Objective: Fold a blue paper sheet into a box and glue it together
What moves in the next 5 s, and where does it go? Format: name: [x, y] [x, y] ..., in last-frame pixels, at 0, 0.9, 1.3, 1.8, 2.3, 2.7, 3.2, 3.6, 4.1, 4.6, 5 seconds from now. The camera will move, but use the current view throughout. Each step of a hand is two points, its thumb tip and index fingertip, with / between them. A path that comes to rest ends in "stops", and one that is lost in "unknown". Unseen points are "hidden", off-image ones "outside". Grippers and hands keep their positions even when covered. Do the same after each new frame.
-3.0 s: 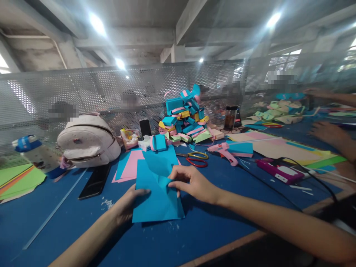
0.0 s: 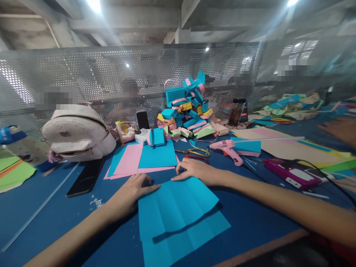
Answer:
creased blue paper sheet: [178, 217] [168, 187] [164, 186] [164, 193] [166, 195] [165, 196] [166, 195] [166, 199] [166, 202] [167, 212] [170, 214]
left hand: [151, 198]/[163, 186] [146, 170]/[147, 165] [148, 169]/[146, 166] [149, 171]/[146, 169] [150, 175]/[148, 173] [149, 176]/[147, 176] [148, 175]/[147, 173] [146, 181]/[144, 179] [151, 184]/[155, 178] [151, 178]/[144, 170] [156, 188]/[137, 188]
right hand: [182, 184]/[173, 182] [184, 157]/[200, 163] [181, 156]/[196, 162] [177, 172]/[176, 161] [178, 172]/[180, 168] [178, 173]/[176, 162] [179, 172]/[176, 158] [178, 175]/[176, 165] [178, 177]/[174, 167] [177, 183]/[174, 173] [177, 186]/[181, 181]

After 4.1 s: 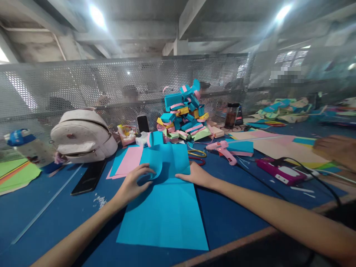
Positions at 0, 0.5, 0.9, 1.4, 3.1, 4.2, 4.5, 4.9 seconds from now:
creased blue paper sheet: [165, 197] [166, 206] [168, 208] [167, 208] [147, 169] [159, 173] [157, 177] [152, 176]
left hand: [150, 181]/[155, 175] [151, 175]/[144, 168] [156, 184]/[138, 184] [156, 183]/[154, 173] [136, 166]/[134, 166] [145, 171]/[145, 156] [146, 172]/[145, 157] [140, 168]/[141, 156]
right hand: [175, 174]/[172, 166] [174, 179]/[171, 171] [174, 182]/[179, 178] [173, 183]/[177, 179] [132, 202]/[139, 193] [141, 168]/[141, 170] [139, 175]/[141, 172] [140, 168]/[145, 165]

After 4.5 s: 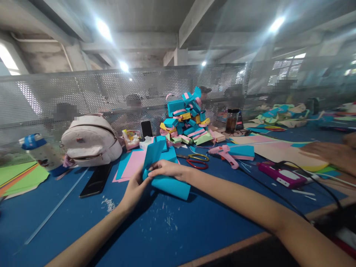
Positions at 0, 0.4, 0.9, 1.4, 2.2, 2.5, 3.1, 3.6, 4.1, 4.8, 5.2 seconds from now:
creased blue paper sheet: [164, 179] [159, 178] [159, 182] [162, 183] [167, 181] [168, 179] [167, 181] [162, 173] [159, 167] [163, 168] [164, 176]
left hand: [154, 174]/[152, 160] [148, 170]/[148, 159] [150, 172]/[148, 160] [150, 173]/[148, 160] [151, 176]/[152, 163] [150, 176]/[150, 161] [148, 173]/[149, 166] [150, 170]/[142, 154] [146, 170]/[148, 159] [145, 170]/[145, 154] [148, 173]/[148, 159]
right hand: [147, 176]/[148, 175] [148, 170]/[152, 167] [145, 175]/[146, 174] [144, 173]/[146, 176] [146, 172]/[148, 172] [147, 170]/[150, 169] [148, 170]/[143, 161] [150, 161]/[149, 161] [150, 159]/[150, 159] [151, 156]/[152, 155] [149, 158]/[150, 158]

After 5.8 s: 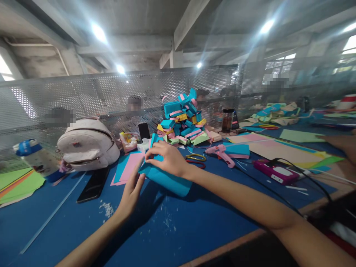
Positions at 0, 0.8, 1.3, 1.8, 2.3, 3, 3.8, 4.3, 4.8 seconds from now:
creased blue paper sheet: [162, 177] [150, 162] [152, 162] [154, 169] [158, 178] [158, 183] [157, 186] [157, 184] [160, 192]
left hand: [145, 173]/[146, 162] [129, 163]/[133, 162] [129, 164]/[133, 166] [132, 166]/[136, 166] unknown
right hand: [146, 161]/[147, 160] [159, 146]/[161, 143] [158, 152]/[158, 152] [156, 159]/[155, 157] [157, 162]/[161, 160] [158, 166]/[167, 162] [157, 166]/[168, 162] [157, 163]/[161, 161] [155, 168]/[155, 165]

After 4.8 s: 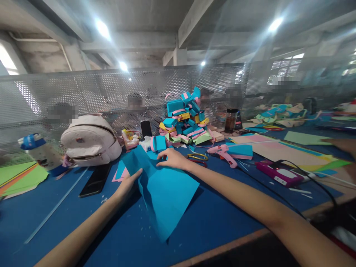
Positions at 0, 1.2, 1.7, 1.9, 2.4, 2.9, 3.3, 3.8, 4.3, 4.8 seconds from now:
creased blue paper sheet: [161, 189] [158, 183] [157, 182] [158, 182] [158, 186] [159, 189] stops
right hand: [156, 166]/[157, 163] [158, 164]/[168, 161] [157, 163]/[168, 160] [156, 160]/[158, 157] [156, 164]/[158, 162] [155, 168]/[157, 166] [153, 171]/[154, 168] [152, 165]/[150, 165] [151, 168]/[153, 168] [151, 170]/[152, 169]

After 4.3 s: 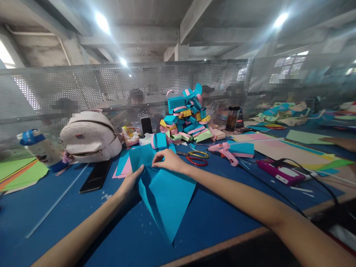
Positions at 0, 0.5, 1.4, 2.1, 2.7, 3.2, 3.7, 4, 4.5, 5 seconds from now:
creased blue paper sheet: [161, 188] [161, 189] [161, 195] [156, 187] [163, 176] [166, 179] [167, 171] [167, 173] [165, 166] [164, 161]
left hand: [147, 165]/[150, 162] [148, 166]/[151, 162] [149, 166]/[148, 165] [152, 160]/[144, 167] [158, 150]/[149, 158] [162, 151]/[157, 151] [158, 149]/[155, 145] [163, 151]/[160, 147] [160, 143]/[155, 139] [156, 140]/[150, 134]
right hand: [152, 165]/[153, 165] [151, 167]/[153, 166] [151, 172]/[159, 166] [157, 170]/[164, 163] [161, 156]/[171, 154] [162, 155]/[174, 153] [180, 153]/[169, 154] [175, 157]/[166, 162] [174, 153]/[168, 158] [176, 144]/[171, 146]

